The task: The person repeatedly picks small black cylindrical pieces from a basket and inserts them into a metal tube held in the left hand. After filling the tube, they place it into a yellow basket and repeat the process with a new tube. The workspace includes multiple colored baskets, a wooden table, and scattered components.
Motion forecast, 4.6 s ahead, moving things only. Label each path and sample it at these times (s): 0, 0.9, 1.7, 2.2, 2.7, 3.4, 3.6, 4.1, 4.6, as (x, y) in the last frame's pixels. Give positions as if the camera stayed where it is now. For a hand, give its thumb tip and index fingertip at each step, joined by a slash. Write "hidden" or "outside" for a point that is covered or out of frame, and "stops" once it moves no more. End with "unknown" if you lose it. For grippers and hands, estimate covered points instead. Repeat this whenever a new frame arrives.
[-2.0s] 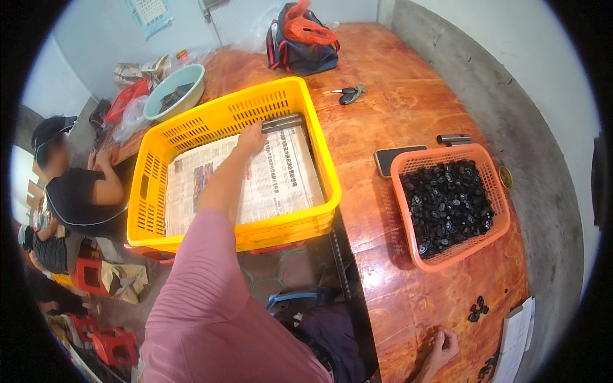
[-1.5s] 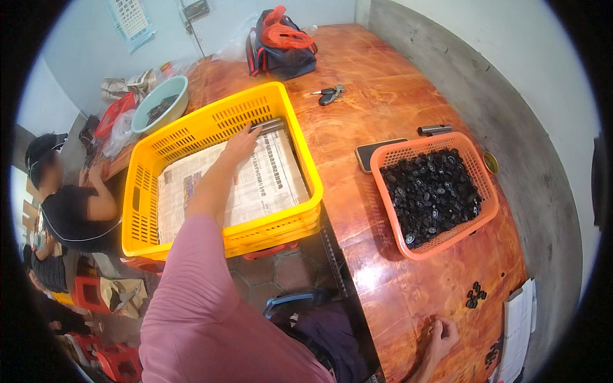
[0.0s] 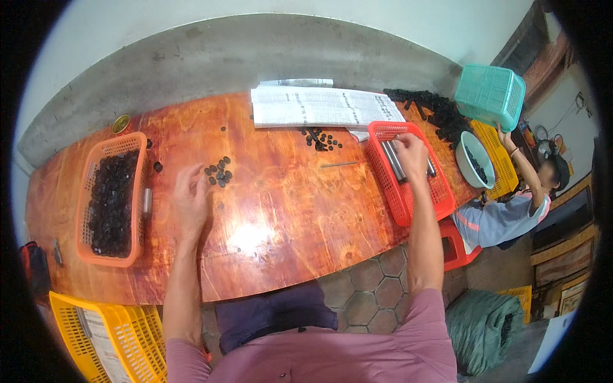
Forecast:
silver metal tube: (406, 156) (281, 170) (232, 189) (229, 193) (224, 192) (223, 191) (224, 191) (211, 187) (213, 185)
red plastic basket of tubes: (410, 172) (410, 172) (410, 172) (410, 172) (385, 168) (372, 170) (366, 171) (355, 171) (355, 171)
left hand: (200, 178)/(200, 167) (225, 190)/(228, 174) (230, 196)/(231, 177) (231, 192)/(230, 175) (226, 185)/(229, 176) (222, 187)/(225, 173) (222, 186)/(226, 173) (203, 181)/(211, 171) (207, 184)/(212, 170)
right hand: (394, 142)/(396, 139) (293, 168)/(282, 171) (237, 195)/(228, 201) (248, 206)/(250, 195) (352, 194)/(350, 165) (347, 191)/(339, 163) (338, 186)/(333, 163) (257, 196)/(252, 182) (235, 185)/(230, 174)

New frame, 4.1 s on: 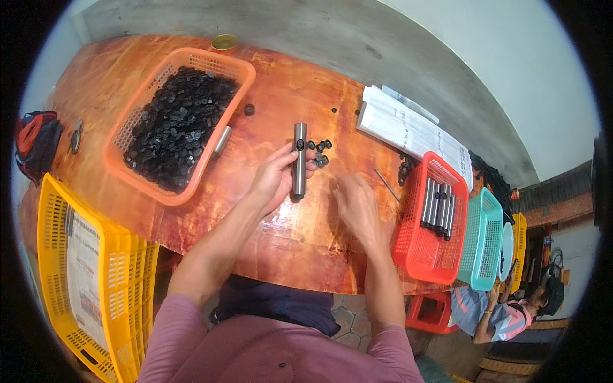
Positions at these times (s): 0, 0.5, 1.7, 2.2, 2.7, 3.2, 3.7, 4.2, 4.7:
silver metal tube: (299, 161) (301, 160) (307, 166) (310, 169) (315, 177) (318, 187) (311, 196) (311, 199) (311, 188)
left hand: (296, 152)/(306, 144) (297, 155)/(307, 144) (304, 159)/(313, 149) (310, 162)/(318, 154) (316, 172)/(325, 162) (320, 175)/(329, 163) (315, 171)/(329, 185) (323, 179)/(326, 196) (323, 185)/(329, 184)
right hand: (339, 193)/(341, 178) (323, 171)/(324, 158) (336, 179)/(337, 172) (338, 184)/(347, 179) (339, 182)/(344, 171) (330, 182)/(334, 171) (335, 176)/(336, 163) (334, 178)/(334, 167) (340, 173)/(337, 161)

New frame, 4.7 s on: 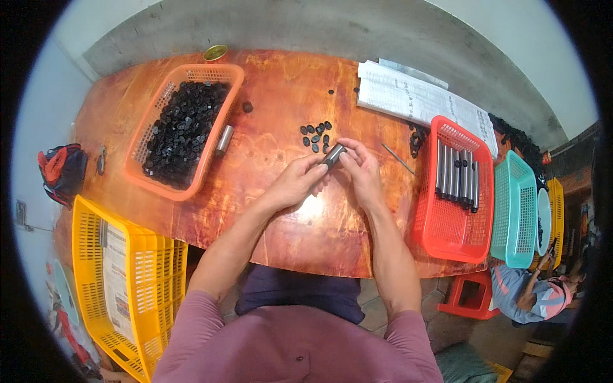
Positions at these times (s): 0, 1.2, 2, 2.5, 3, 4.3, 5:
silver metal tube: (316, 171) (300, 204) (299, 204) (301, 205) (301, 210) (306, 211) (301, 199)
left hand: (327, 166)/(335, 165) (307, 214)/(311, 195) (310, 211)/(311, 195) (308, 215)/(308, 196) (305, 220)/(309, 201) (310, 221)/(313, 202) (308, 215)/(298, 184)
right hand: (341, 152)/(338, 141) (330, 209)/(331, 199) (317, 181)/(324, 184) (316, 168)/(322, 169) (318, 173)/(323, 174) (334, 160)/(328, 174) (344, 160)/(337, 170)

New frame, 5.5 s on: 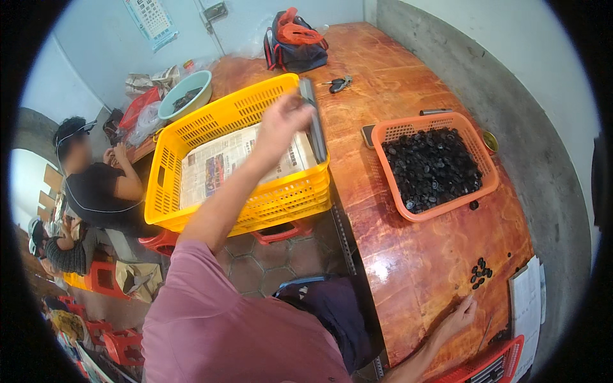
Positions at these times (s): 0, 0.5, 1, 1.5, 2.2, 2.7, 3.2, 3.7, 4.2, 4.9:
silver metal tube: (312, 120) (279, 117) (279, 118) (282, 117) (283, 117) (285, 116) (291, 122) (292, 129) stops
left hand: (311, 110)/(304, 91) (274, 117)/(271, 118) (274, 128)/(259, 128) (270, 131)/(261, 128) (273, 129)/(260, 116) (274, 126)/(262, 119) (270, 124)/(265, 120) (261, 88)/(257, 84) (383, 99)/(394, 80) (469, 245)/(475, 238)
right hand: (471, 296)/(461, 306) (469, 297)/(462, 305) (469, 295)/(461, 304) (468, 297)/(461, 306) (467, 297)/(460, 304) (466, 297)/(460, 307) (459, 297)/(455, 302) (453, 286)/(452, 291) (485, 360)/(489, 361) (474, 381)/outside

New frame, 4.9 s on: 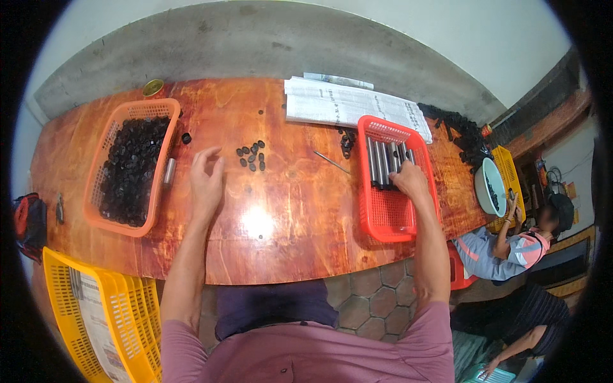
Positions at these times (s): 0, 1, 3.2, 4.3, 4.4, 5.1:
silver metal tube: (401, 164) (236, 174) (253, 193) (256, 203) (255, 201) (239, 200)
small black oval piece: (262, 166) (262, 166) (255, 177) hidden hidden hidden
left hand: (221, 159)/(219, 148) (235, 166)/(241, 158) (254, 181)/(263, 171) (261, 185)/(271, 190) (262, 185)/(271, 189) (247, 204)/(248, 187)
right hand: (395, 174)/(406, 171) (272, 171)/(272, 161) (262, 186)/(259, 173) (270, 176)/(265, 175) (272, 174)/(265, 172) (258, 183)/(254, 182)

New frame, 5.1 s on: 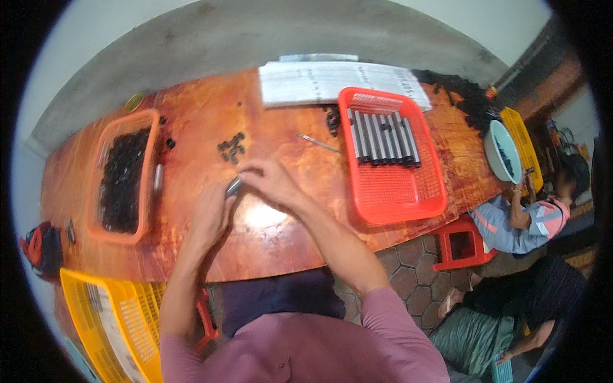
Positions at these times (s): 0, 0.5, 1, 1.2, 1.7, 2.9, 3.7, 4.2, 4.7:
silver metal tube: (227, 195) (237, 195) (237, 204) (240, 203) (238, 203) (231, 190) (187, 251) (195, 256) (66, 295)
left hand: (236, 198)/(235, 181) (245, 203)/(241, 183) (249, 211)/(245, 193) (249, 208)/(245, 193) (249, 207)/(245, 191) (239, 190)/(234, 176) (194, 254)/(182, 244) (193, 267)/(185, 258) (76, 306)/(67, 302)
right hand: (243, 176)/(241, 175) (259, 186)/(255, 181) (264, 197)/(261, 189) (266, 197)/(262, 188) (245, 165)/(252, 160) (259, 149)/(263, 162) (261, 162)/(270, 165) (264, 160)/(273, 163) (264, 160)/(275, 164)

